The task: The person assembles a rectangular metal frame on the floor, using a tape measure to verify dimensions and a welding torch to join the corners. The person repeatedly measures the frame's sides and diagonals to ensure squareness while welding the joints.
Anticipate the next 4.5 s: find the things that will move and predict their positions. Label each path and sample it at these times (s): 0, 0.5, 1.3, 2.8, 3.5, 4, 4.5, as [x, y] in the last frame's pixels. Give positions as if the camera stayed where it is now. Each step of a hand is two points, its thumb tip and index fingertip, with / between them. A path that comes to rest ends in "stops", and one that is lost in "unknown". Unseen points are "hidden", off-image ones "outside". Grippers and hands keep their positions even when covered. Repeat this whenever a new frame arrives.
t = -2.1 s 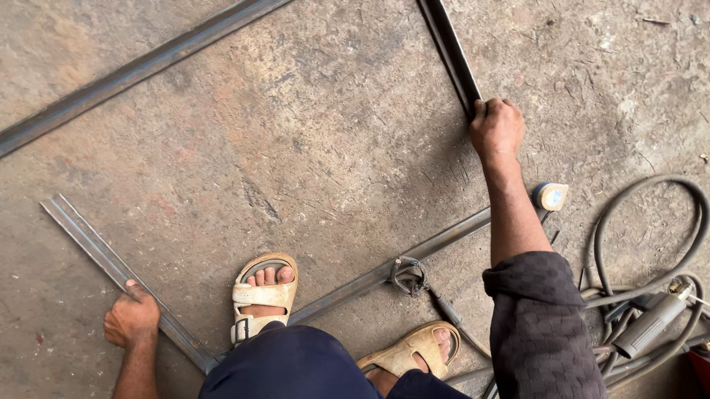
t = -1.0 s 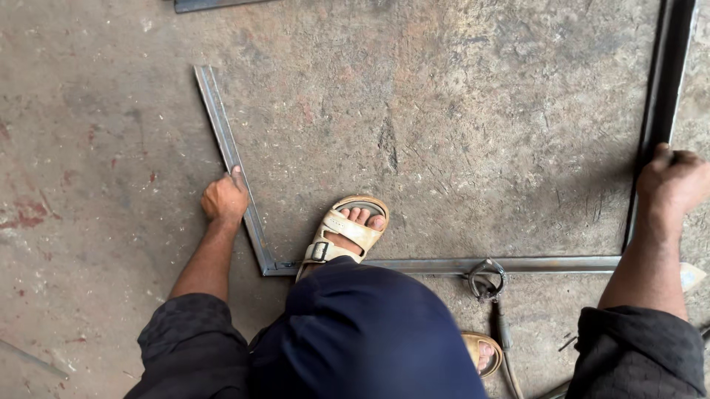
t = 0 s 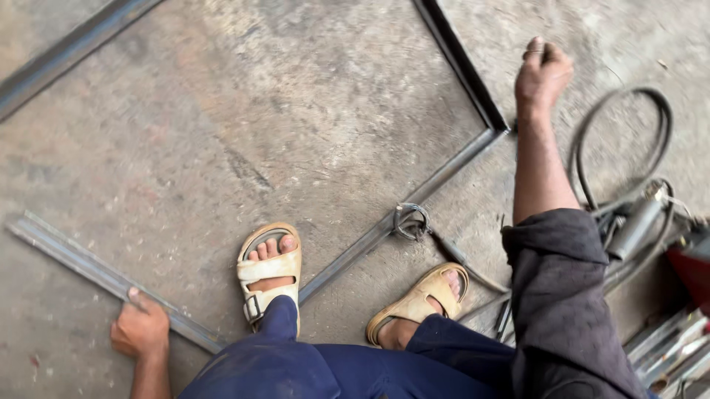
long steel angle bar: [117, 17] [117, 17] [112, 7] [231, 15] [236, 23] [224, 34] [336, 48]
left hand: [139, 294]/[142, 312] [71, 179]/[34, 172] [65, 21]/[58, 12] [121, 47]/[109, 38] [121, 62]/[113, 50] [98, 66]/[86, 60] outside
right hand: [538, 37]/[528, 52] [531, 30]/[530, 44] [315, 105]/[327, 97] [352, 114]/[365, 107] [351, 111]/[364, 99] [335, 105]/[348, 90] [628, 61]/[645, 56]

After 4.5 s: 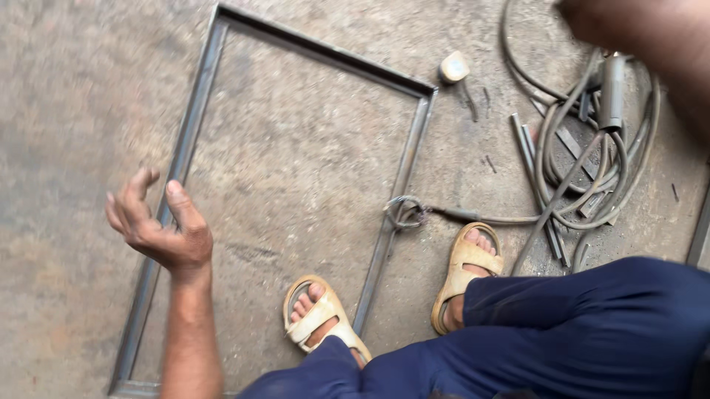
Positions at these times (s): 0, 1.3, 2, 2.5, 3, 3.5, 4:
blue and white tape measure: [453, 69] [554, 19] outside outside outside outside outside
left hand: [174, 185]/[150, 173] [584, 18]/outside outside outside outside outside outside
right hand: [556, 23]/[568, 8] [564, 9]/outside outside [519, 54]/[518, 53] [518, 64]/[519, 72] [518, 75]/[518, 84] [522, 69]/[523, 78]

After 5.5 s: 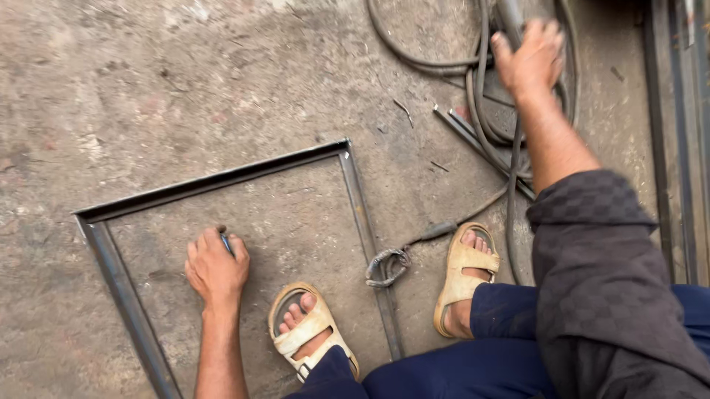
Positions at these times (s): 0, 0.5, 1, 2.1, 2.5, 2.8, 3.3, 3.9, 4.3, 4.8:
blue and white tape measure: [224, 243] [268, 256] stops
welding electrode holder with rod: [510, 20] outside hidden [260, 287] [263, 291] [272, 281] [285, 281] [268, 302] [261, 316] [257, 314]
left hand: [232, 237]/[220, 230] [178, 232]/[117, 230] [222, 263]/[205, 267] [211, 271]/[206, 274] [213, 271]/[209, 275] stops
right hand: [495, 40]/[525, 30] [620, 28]/outside [563, 42]/outside [384, 212]/[363, 178] [387, 218]/[366, 183] [391, 213]/[373, 177] [401, 215]/[383, 184] [388, 221]/[378, 195] [383, 230]/[369, 198] [380, 229]/[367, 200]

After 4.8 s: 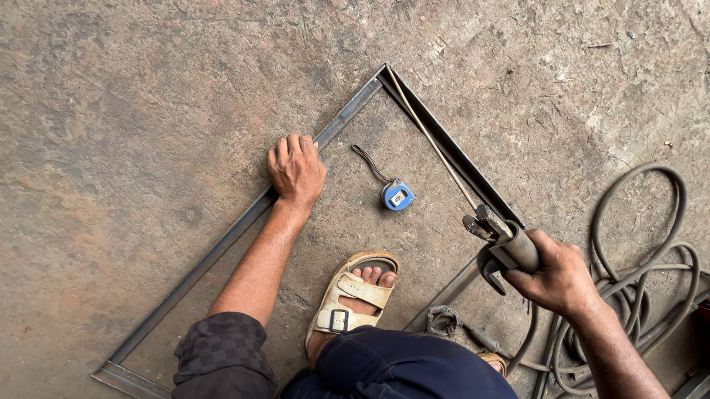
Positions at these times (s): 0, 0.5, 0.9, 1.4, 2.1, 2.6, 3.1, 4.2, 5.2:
welding electrode holder with rod: [515, 247] [511, 232] [520, 230] [518, 235] [515, 233] [523, 232] [517, 233] [516, 228] [520, 223]
right hand: [508, 269]/[521, 246] [504, 254]/[512, 229] [512, 248]/[526, 230] [513, 256]/[524, 236] [509, 254]/[520, 235] [516, 252]/[529, 235] [510, 253]/[524, 236] [507, 250]/[520, 233] [513, 248]/[526, 231]

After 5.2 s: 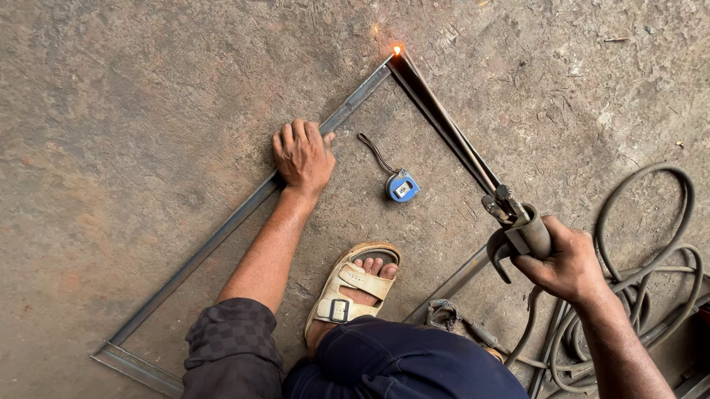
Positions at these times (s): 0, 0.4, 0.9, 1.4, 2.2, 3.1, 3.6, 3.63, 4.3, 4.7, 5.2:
blue and white tape measure: [403, 187] [403, 187] [403, 187] [403, 187] [403, 187] [403, 187] [403, 187] [403, 187] [359, 182] [360, 181] [288, 347]
welding electrode holder with rod: [527, 232] [523, 233] [519, 233] [531, 236] [518, 238] [589, 236] [571, 229] [571, 229] [571, 229] [571, 229] hidden
left hand: [329, 135]/[314, 127] [327, 137]/[312, 128] [327, 141]/[311, 132] [328, 139]/[313, 133] [327, 144]/[311, 136] [140, 155]/[108, 151] [35, 139]/outside [35, 138]/outside [63, 143]/outside [47, 131]/outside [94, 116]/[56, 72]
right hand: [517, 255]/[532, 240] [513, 257]/[529, 242] [510, 256]/[524, 240] [521, 258]/[535, 243] [511, 263]/[519, 242] [578, 256]/[606, 251] [541, 223]/[550, 236] [527, 220]/[538, 229] [364, 216]/[365, 185] [366, 212]/[374, 179] outside

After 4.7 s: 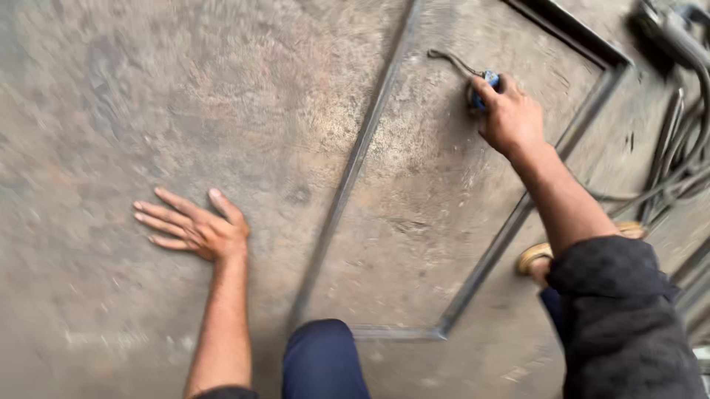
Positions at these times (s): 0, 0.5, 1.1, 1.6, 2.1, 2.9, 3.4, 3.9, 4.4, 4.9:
long steel angle bar: [357, 155] [357, 155] [357, 155] [357, 155] [357, 155] [357, 155] [357, 155] [357, 155] [357, 155] [349, 205]
blue and white tape measure: [484, 91] [488, 234] [492, 390] [365, 397] outside [242, 356] [241, 345] [238, 342] [239, 333] [237, 344]
left hand: [216, 192]/[156, 195] [235, 163]/[190, 145] [235, 250]/[205, 215] outside/[351, 361] outside/[374, 388] [254, 346]/[247, 341] [255, 333]/[248, 324] [250, 330]/[243, 323] [250, 324]/[245, 316] [250, 332]/[245, 330]
right hand: [479, 117]/[474, 82] [607, 391]/[646, 380] [475, 391]/[498, 376] outside/[374, 392] [389, 394]/[379, 381] [481, 321]/[481, 324] [483, 321]/[483, 318] [475, 334]/[480, 331] [342, 313]/[341, 305] [324, 305]/[329, 301]

